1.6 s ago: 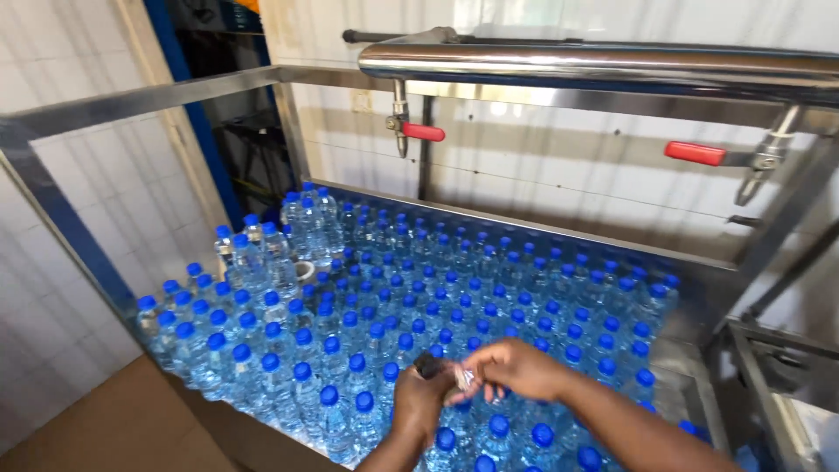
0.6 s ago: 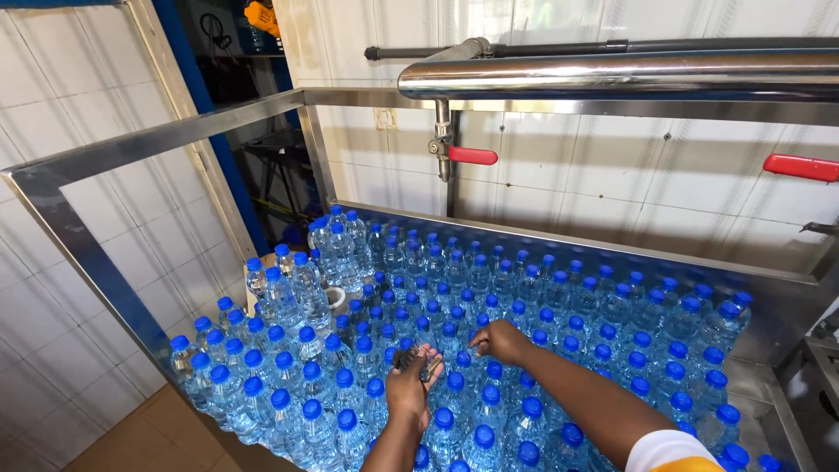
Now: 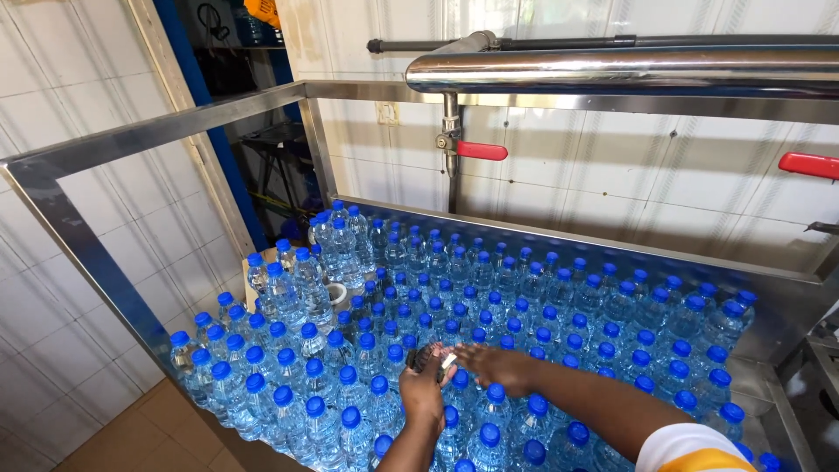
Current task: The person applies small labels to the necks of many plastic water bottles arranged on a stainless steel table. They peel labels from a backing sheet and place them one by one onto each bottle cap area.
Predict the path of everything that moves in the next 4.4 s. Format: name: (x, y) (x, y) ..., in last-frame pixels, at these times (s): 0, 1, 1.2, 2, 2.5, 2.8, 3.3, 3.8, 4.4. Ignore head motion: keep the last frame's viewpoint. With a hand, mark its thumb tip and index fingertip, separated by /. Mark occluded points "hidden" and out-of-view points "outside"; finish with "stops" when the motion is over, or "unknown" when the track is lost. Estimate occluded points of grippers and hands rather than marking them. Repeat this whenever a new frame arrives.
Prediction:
clear plastic neck label: hidden (450, 348) (450, 351) (455, 351) (466, 359) (483, 333) hidden hidden hidden
left hand: (440, 352)/(439, 347) (445, 354)/(444, 349) (450, 353)/(448, 348) (454, 357)/(456, 355) (451, 362)/(451, 362) (453, 354)/(453, 355) (450, 353)/(450, 356) (445, 353)/(449, 359) (458, 355)/(454, 352)
right hand: (477, 381)/(452, 356) (455, 343)/(446, 342) (453, 353)/(454, 354) (461, 354)/(450, 343) (474, 348)/(459, 354) (486, 331)/(480, 330) (471, 337)/(466, 317) (467, 321)/(474, 294) (448, 363)/(450, 345)

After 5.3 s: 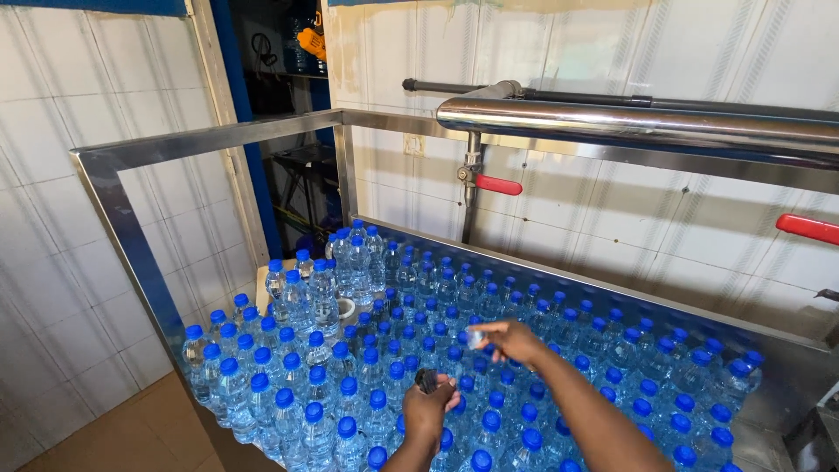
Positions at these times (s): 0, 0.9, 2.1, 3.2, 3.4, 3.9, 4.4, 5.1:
clear plastic neck label: hidden hidden (447, 364) (446, 370) (450, 367) (457, 362) (500, 328) (499, 325)
left hand: (453, 379)/(449, 379) (435, 372)/(445, 367) (442, 371)/(443, 367) (443, 375)/(443, 373) (443, 374)/(442, 374) (445, 373)/(446, 374) (459, 386)/(460, 387) (458, 389)/(464, 393)
right hand: (487, 335)/(471, 327) (486, 341)/(482, 327) (453, 361)/(439, 358) (451, 367)/(448, 363) (451, 362)/(444, 357) (470, 355)/(451, 350) (497, 326)/(495, 323) (498, 326)/(496, 320)

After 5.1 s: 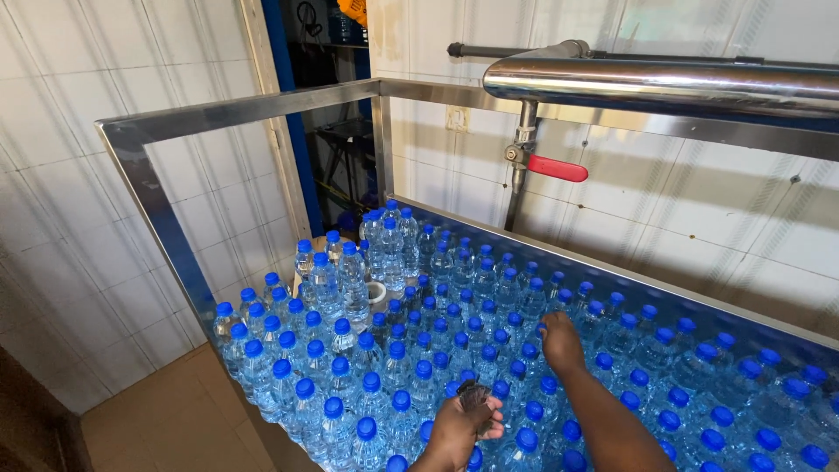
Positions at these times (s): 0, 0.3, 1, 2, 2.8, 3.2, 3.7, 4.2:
stack of clear plastic neck labels: (475, 400) (475, 400) (473, 389) outside outside outside (494, 451) (481, 454)
clear plastic neck label: hidden hidden hidden outside outside outside (544, 406) hidden
left hand: (494, 401)/(500, 405) (493, 401)/(500, 405) (491, 393)/(496, 387) outside outside outside (512, 440)/(515, 447) (499, 441)/(502, 448)
right hand: (542, 328)/(541, 320) (549, 331)/(545, 313) (553, 431)/(550, 379) outside outside outside (549, 408)/(540, 402) (534, 407)/(521, 388)

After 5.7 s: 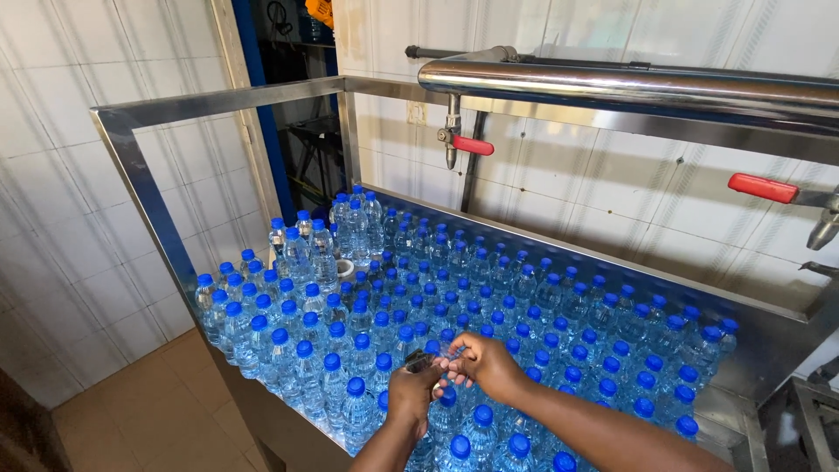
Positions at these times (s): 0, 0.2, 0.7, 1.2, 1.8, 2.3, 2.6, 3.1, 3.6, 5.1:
clear plastic neck label: (451, 355) (457, 361) (459, 354) (473, 325) (489, 330) (488, 331) (488, 332) (487, 333) (484, 334) hidden
left hand: (445, 363)/(445, 361) (448, 364)/(443, 364) (451, 364)/(451, 366) (447, 354)/(445, 356) (429, 365)/(446, 360) (428, 360)/(437, 353) (427, 360)/(434, 353) (429, 360)/(435, 355) (432, 364)/(438, 359) (440, 357)/(440, 356)
right hand: (449, 362)/(448, 357) (447, 371)/(454, 357) (458, 352)/(460, 350) (483, 317)/(469, 315) (485, 327)/(485, 322) (479, 337)/(480, 308) (478, 339)/(478, 305) (492, 335)/(480, 323) (486, 335)/(479, 335) (444, 356)/(434, 338)

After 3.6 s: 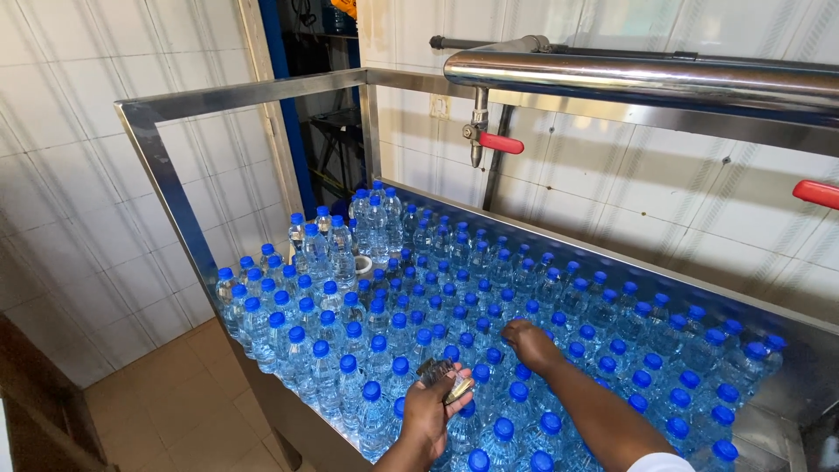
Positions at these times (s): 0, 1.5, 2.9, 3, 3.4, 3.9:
clear plastic neck label: hidden (462, 355) (519, 317) (520, 319) hidden hidden
right hand: (508, 339)/(500, 338) (465, 362)/(455, 342) (520, 320)/(515, 312) (521, 320)/(522, 314) (493, 327)/(510, 301) (457, 359)/(450, 329)

